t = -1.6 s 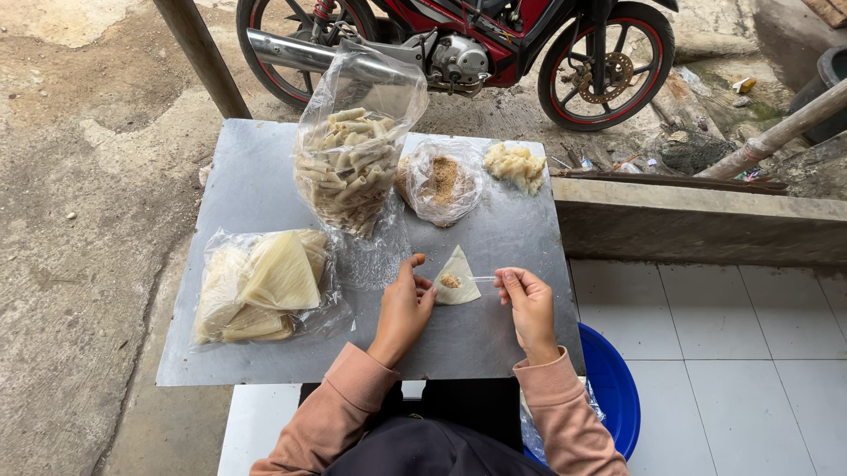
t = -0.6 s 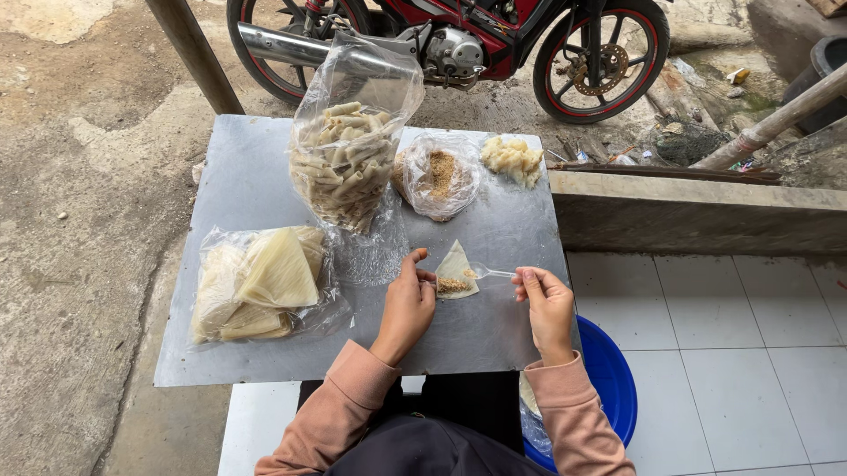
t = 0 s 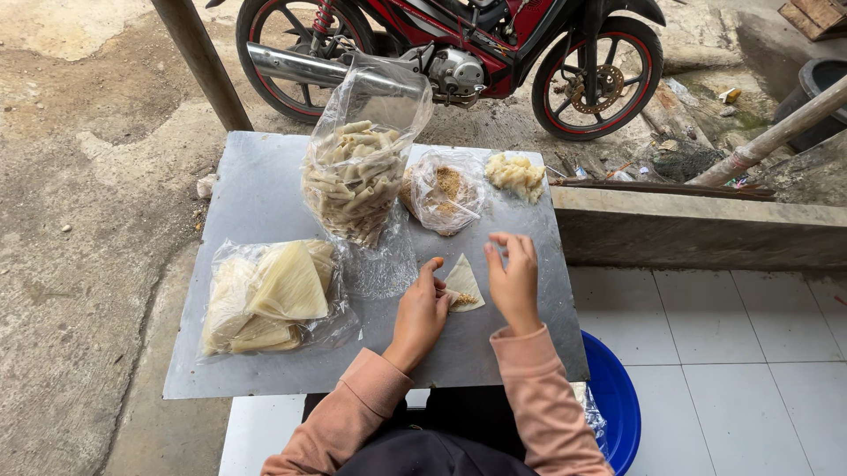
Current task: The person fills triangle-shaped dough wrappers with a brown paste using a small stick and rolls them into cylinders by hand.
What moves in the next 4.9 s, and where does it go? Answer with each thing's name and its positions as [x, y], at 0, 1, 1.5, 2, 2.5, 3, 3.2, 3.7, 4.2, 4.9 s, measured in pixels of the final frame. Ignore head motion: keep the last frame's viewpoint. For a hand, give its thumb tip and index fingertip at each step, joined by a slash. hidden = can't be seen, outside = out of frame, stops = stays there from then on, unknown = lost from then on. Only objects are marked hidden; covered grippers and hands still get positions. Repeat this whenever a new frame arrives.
left hand: [448, 295]/[438, 261] [454, 296]/[448, 257] [451, 295]/[459, 263] [455, 295]/[463, 272] [454, 286]/[455, 270] [453, 298]/[457, 280] [452, 297]/[457, 283] [456, 295]/[454, 278] [456, 289]/[447, 270] [453, 288]/[451, 269]
right hand: [487, 245]/[492, 235] [466, 297]/[467, 289] [467, 300]/[462, 288] [461, 298]/[460, 290] [461, 290]/[462, 285] [468, 293]/[468, 290] [462, 305]/[465, 301] [463, 291]/[469, 289] [462, 287]/[471, 285] [467, 283]/[469, 280]

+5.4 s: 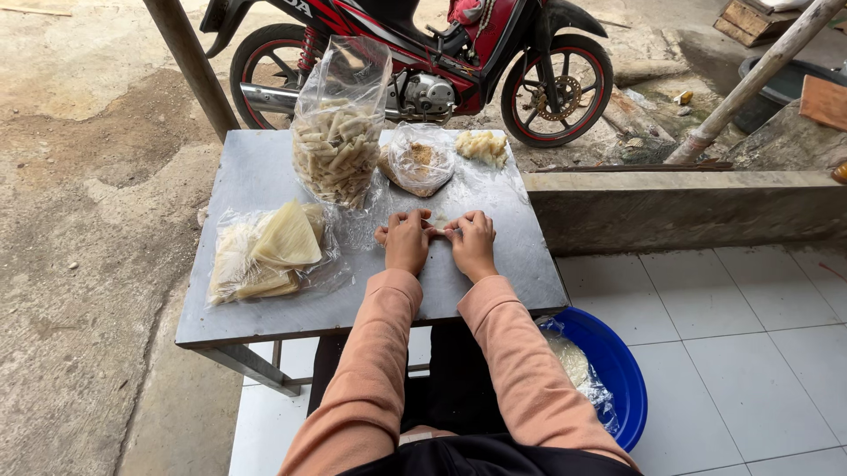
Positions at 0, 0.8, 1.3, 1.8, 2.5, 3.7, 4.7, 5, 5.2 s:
stack of triangular dough wrappers: [287, 238] [287, 238] [287, 238] [287, 238] [287, 238] [287, 238] [307, 236] [312, 227] [310, 236]
left hand: [433, 229]/[428, 215] [435, 227]/[430, 213] [433, 223]/[429, 211] [430, 226]/[431, 208] [429, 222]/[427, 196] [394, 102]/[386, 83] [307, 235]/[272, 215] [297, 232]/[282, 211] [294, 232]/[289, 227]
right hand: [446, 232]/[448, 229] [448, 222]/[453, 221] [444, 225]/[452, 223] [454, 220]/[451, 217] [465, 229]/[441, 209] [473, 228]/[463, 195] [477, 233]/[470, 206] [405, 257]/[392, 251] [549, 227]/[567, 223]

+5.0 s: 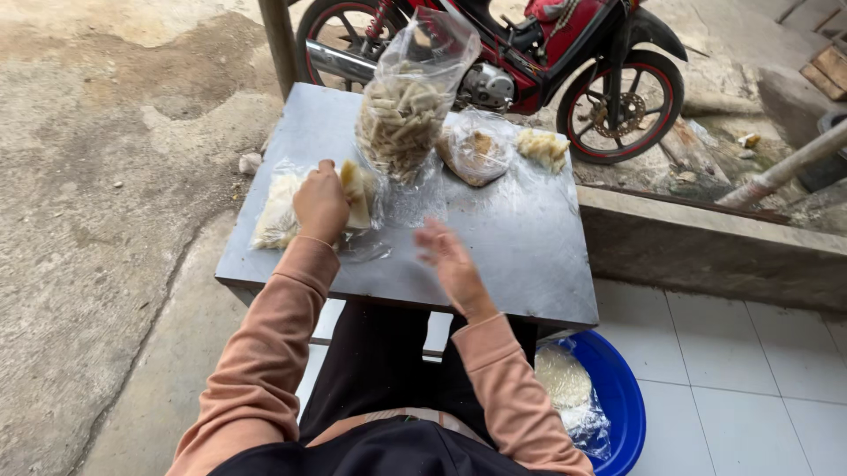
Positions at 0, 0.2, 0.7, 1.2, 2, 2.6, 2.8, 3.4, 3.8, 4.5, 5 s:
stack of triangular dough wrappers: [355, 196] [352, 205] [448, 186] [478, 200] [491, 199] [487, 205] [489, 210] [492, 210] [495, 199] [499, 207] [490, 193]
thin triangular dough wrapper: hidden hidden hidden hidden hidden [569, 165] [535, 168] [542, 161] [542, 161] [542, 161] hidden
thin triangular dough wrapper: hidden hidden hidden hidden hidden hidden hidden hidden hidden [567, 192] [532, 187]
left hand: [340, 198]/[330, 174] [337, 197]/[333, 191] [438, 175]/[446, 177] [470, 194]/[481, 194] [493, 217]/[495, 196] [481, 207]/[485, 195] [483, 213]/[487, 200] [484, 212]/[491, 204] [489, 223]/[496, 199] [488, 206]/[495, 194] [483, 197]/[484, 180]
right hand: [443, 244]/[430, 236] [596, 245]/[616, 244] [595, 216]/[618, 211] [479, 227]/[485, 203] [498, 208]/[500, 205] [555, 199]/[555, 192] [523, 212]/[519, 206] [520, 202]/[522, 193] [498, 223]/[498, 212] [592, 194]/[586, 193] [523, 216]/[522, 215]

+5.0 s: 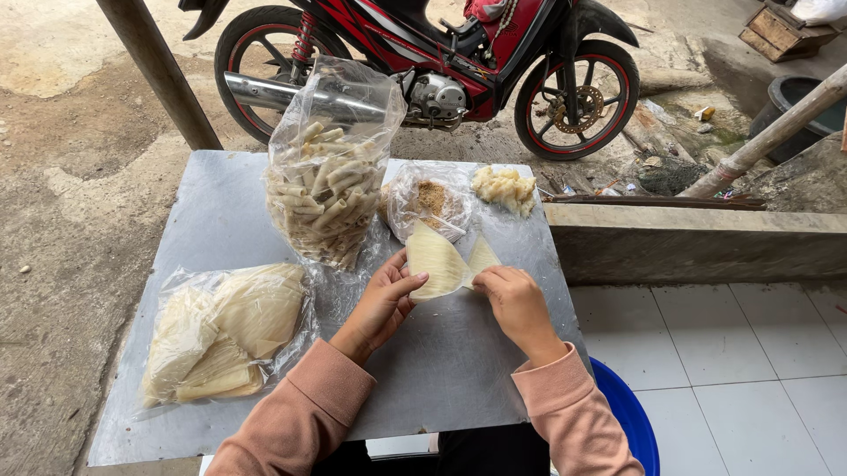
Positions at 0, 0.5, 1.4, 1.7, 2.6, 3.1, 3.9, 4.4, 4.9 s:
stack of triangular dough wrappers: [434, 263] [442, 270] [443, 265] [436, 265] [440, 268] [449, 270] [453, 268] [453, 269] [442, 258]
thin triangular dough wrapper: hidden hidden hidden [527, 247] [480, 263] stops
left hand: [425, 274]/[425, 243] [427, 297]/[438, 251] [445, 291]/[442, 256] [430, 280]/[429, 247] [432, 284]/[433, 253] [443, 302]/[447, 255] [446, 302]/[452, 257] [447, 296]/[450, 259] [432, 286]/[434, 243]
right hand: [479, 285]/[477, 283] [482, 276]/[482, 253] [451, 306]/[459, 298] [556, 246]/[552, 235] [475, 293]/[475, 284] [451, 318]/[455, 297] [452, 314]/[456, 296] [452, 312]/[460, 294] [547, 249]/[544, 243]

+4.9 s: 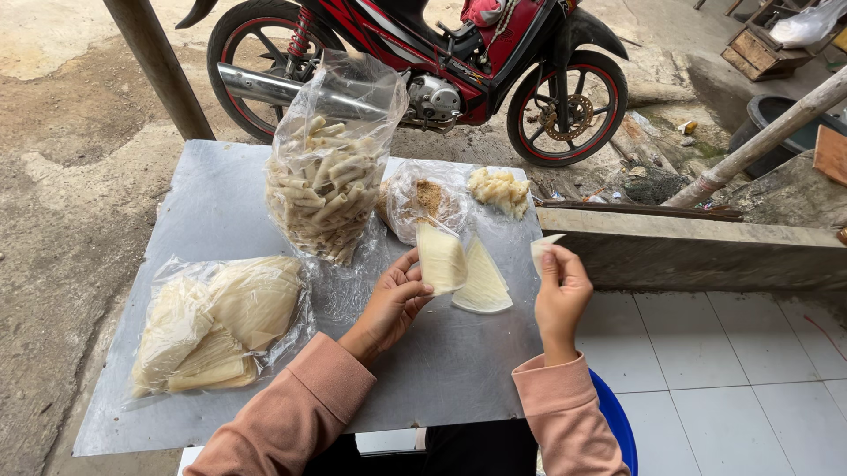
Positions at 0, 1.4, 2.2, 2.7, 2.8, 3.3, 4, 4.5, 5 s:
stack of triangular dough wrappers: [441, 260] [455, 274] [431, 262] [435, 264] [435, 264] [435, 264] [438, 269] [447, 277] [472, 292]
thin triangular dough wrapper: [544, 253] [484, 277] [484, 277] hidden hidden hidden hidden hidden hidden
thin triangular dough wrapper: hidden hidden [542, 266] [484, 282] [515, 282] [482, 283] [480, 281] [486, 277] [486, 277]
left hand: [430, 287]/[433, 245] [451, 298]/[448, 259] [426, 270]/[424, 250] [430, 272]/[429, 251] [430, 271]/[429, 251] [430, 272]/[429, 252] [432, 275]/[433, 252] [435, 277]/[443, 258] [461, 307]/[464, 270]
right hand: [544, 254]/[541, 249] [452, 323]/[463, 293] [538, 266]/[537, 261] [499, 294]/[497, 289] [531, 278]/[530, 276] [496, 297]/[497, 294] [482, 314]/[478, 309] [471, 320]/[478, 303] [472, 310]/[475, 307]

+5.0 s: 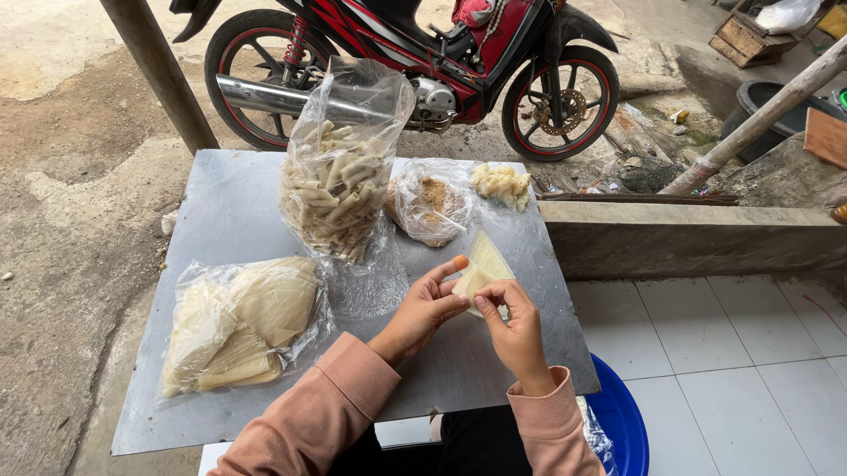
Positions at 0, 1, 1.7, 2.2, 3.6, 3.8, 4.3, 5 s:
stack of triangular dough wrappers: [474, 282] [448, 271] [470, 283] [478, 288] [442, 278] [447, 281] [516, 311] [500, 315]
thin triangular dough wrapper: hidden [489, 279] [489, 262] [489, 262] hidden hidden hidden hidden
thin triangular dough wrapper: hidden hidden hidden hidden [492, 291] [493, 291] [486, 270] [486, 270]
left hand: [464, 297]/[465, 261] [432, 270]/[443, 258] [444, 274]/[469, 266] [471, 297]/[471, 268] [442, 271]/[447, 259] [448, 275]/[453, 263] [512, 321]/[517, 296] [493, 318]/[486, 282]
right hand: [475, 298]/[477, 296] [502, 306]/[487, 297] [467, 310]/[477, 291] [496, 301]/[498, 301] [501, 330]/[492, 321] [492, 335]/[492, 313] [533, 310]/[516, 301] [514, 306]/[516, 298]

